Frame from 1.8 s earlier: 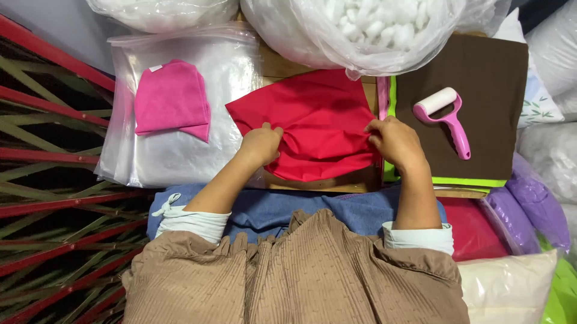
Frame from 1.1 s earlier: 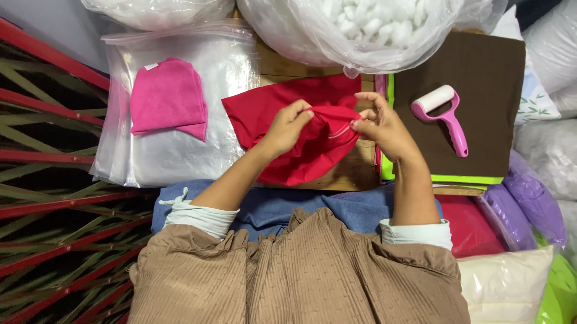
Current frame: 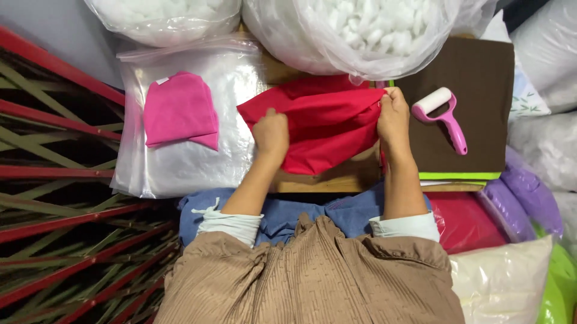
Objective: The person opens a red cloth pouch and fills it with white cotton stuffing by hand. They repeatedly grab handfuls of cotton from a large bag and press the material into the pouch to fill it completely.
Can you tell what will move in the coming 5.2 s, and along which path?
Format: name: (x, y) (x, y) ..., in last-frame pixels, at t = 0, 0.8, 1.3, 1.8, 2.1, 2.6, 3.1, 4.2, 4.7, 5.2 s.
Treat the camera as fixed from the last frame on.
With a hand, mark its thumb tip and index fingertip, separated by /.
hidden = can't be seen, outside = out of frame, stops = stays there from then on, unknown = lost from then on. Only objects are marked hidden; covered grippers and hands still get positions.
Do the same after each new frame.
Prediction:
red cloth pouch: (316, 122) (343, 110) (348, 105) (334, 104) (340, 107) (329, 98) (335, 105) (341, 94) (344, 111) (353, 104)
left hand: (278, 126)/(280, 126) (275, 102)/(276, 93) (271, 108)/(283, 101) (290, 105)/(296, 83) (278, 99)/(292, 79) (257, 105)/(257, 90) (283, 119)/(283, 104) (274, 97)/(259, 85) (291, 114)/(296, 97) (260, 90)/(268, 87)
right hand: (387, 96)/(379, 96) (396, 105)/(398, 93) (438, 96)/(425, 79) (385, 122)/(379, 115) (402, 115)/(397, 98) (413, 100)/(408, 97) (395, 113)/(402, 93) (427, 101)/(415, 89) (403, 105)/(398, 93) (446, 116)/(435, 90)

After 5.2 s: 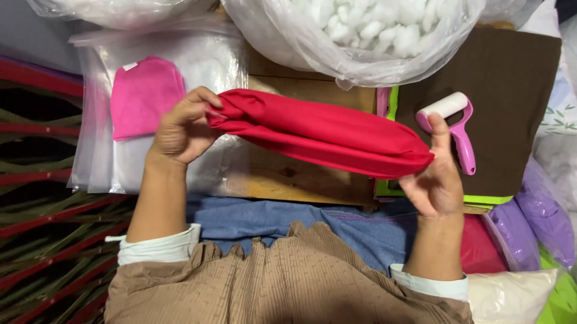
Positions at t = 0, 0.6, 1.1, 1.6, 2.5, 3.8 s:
red cloth pouch: (320, 133) (311, 141) (321, 137) (318, 124) (312, 140) (313, 114)
left hand: (206, 110)/(220, 104) (246, 153)/(257, 123) (235, 122)/(246, 91) (244, 124)/(253, 123) (263, 131)/(259, 131) (245, 127)/(245, 105)
right hand: (434, 160)/(430, 120) (360, 169)/(368, 132) (403, 136)/(418, 109) (383, 144)/(378, 122) (350, 152)/(368, 130) (378, 144)/(380, 119)

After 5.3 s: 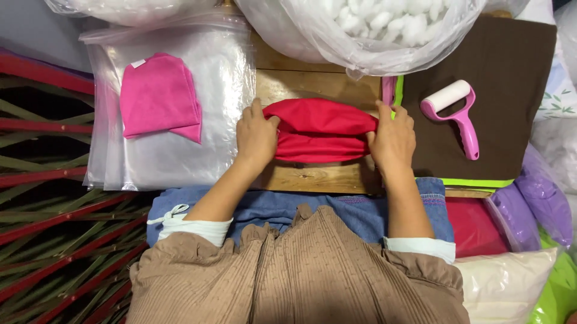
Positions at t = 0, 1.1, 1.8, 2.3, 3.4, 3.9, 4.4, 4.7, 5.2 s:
red cloth pouch: (320, 131) (326, 126) (316, 130) (317, 125) (315, 116) (316, 123) (320, 127) stops
handful of white cotton stuffing: hidden hidden hidden hidden hidden hidden hidden outside (359, 103)
left hand: (274, 128)/(277, 122) (243, 107)/(237, 94) (263, 129)/(267, 123) (284, 126)/(282, 131) (294, 135)/(284, 95) (299, 157)/(294, 103) (364, 2)/outside outside (348, 98)/(348, 98)
right hand: (372, 132)/(378, 104) (412, 152)/(422, 136) (366, 144)/(363, 112) (340, 137)/(352, 116) (332, 146)/(334, 99) (334, 155)/(333, 107) (381, 13)/outside outside (389, 111)/(384, 97)

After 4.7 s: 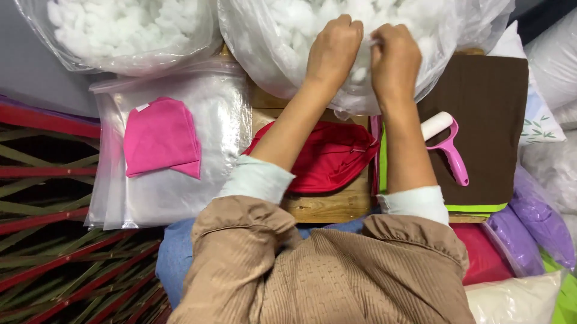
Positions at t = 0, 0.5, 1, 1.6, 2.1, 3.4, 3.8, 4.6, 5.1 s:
red cloth pouch: (317, 157) (317, 157) (317, 157) (317, 157) (317, 157) (317, 157) (317, 157) (317, 157) (306, 161)
handful of white cotton stuffing: (365, 43) (338, 156) (310, 163) (307, 157) (305, 162) (309, 166) (313, 166) (311, 163) (305, 164)
left hand: (336, 46)/(347, 43) (329, 142)/(328, 143) (291, 167)/(290, 148) (278, 158)/(282, 151) (291, 161)/(295, 151) (284, 161)/(292, 143) (297, 167)/(297, 161) (282, 169)/(281, 166) (263, 136)/(265, 137)
right hand: (381, 47)/(373, 37) (368, 152)/(362, 140) (331, 159)/(330, 142) (332, 161)/(330, 150) (310, 175)/(304, 142) (331, 169)/(325, 139) (327, 168)/(320, 157) (336, 173)/(334, 160) (336, 134)/(333, 126)

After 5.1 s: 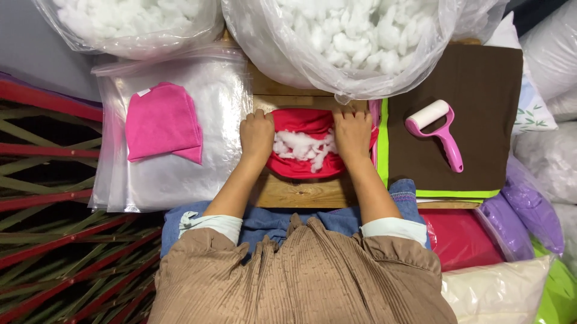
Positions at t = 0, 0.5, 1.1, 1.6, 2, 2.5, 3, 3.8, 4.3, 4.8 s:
handful of white cotton stuffing: (306, 148) (306, 148) (317, 148) (322, 145) (322, 145) (313, 148) (311, 139) (325, 146) (325, 146) hidden
handful of white cotton stuffing: hidden hidden hidden hidden hidden hidden hidden (373, 28) (381, 60) (305, 145)
left hand: (265, 121)/(267, 122) (281, 120)/(276, 115) (294, 145)/(293, 142) (300, 140)/(303, 134) (288, 127)/(288, 113) (296, 139)/(295, 131) (296, 141)/(297, 128) (350, 36)/(355, 40) (370, 48)/(366, 50) (291, 145)/(296, 128)
right hand: (337, 118)/(335, 111) (344, 121)/(349, 114) (341, 140)/(341, 136) (356, 136)/(356, 132) (359, 146)/(362, 145) (326, 143)/(323, 134) (324, 139)/(324, 127) (381, 57)/(379, 12) (405, 61)/(397, 59) (323, 149)/(321, 146)

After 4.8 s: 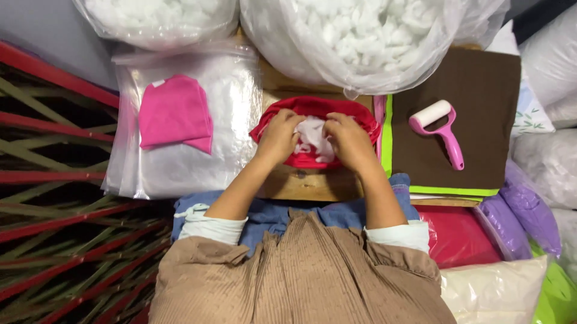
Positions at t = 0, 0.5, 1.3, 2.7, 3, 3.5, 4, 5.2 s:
handful of white cotton stuffing: hidden hidden hidden (351, 104) (320, 129) (313, 131) (311, 128) (319, 132)
left hand: (297, 135)/(304, 119) (297, 138)/(302, 130) (282, 139)/(291, 133) (327, 102)/(330, 93) (296, 141)/(307, 131) (295, 127)/(303, 117) (306, 136)/(312, 116) (301, 149)/(309, 128)
right hand: (329, 139)/(327, 136) (335, 144)/(327, 129) (333, 138)/(326, 136) (369, 111)/(373, 96) (337, 142)/(334, 123) (334, 141)/(328, 127) (318, 139)/(312, 123) (335, 138)/(331, 124)

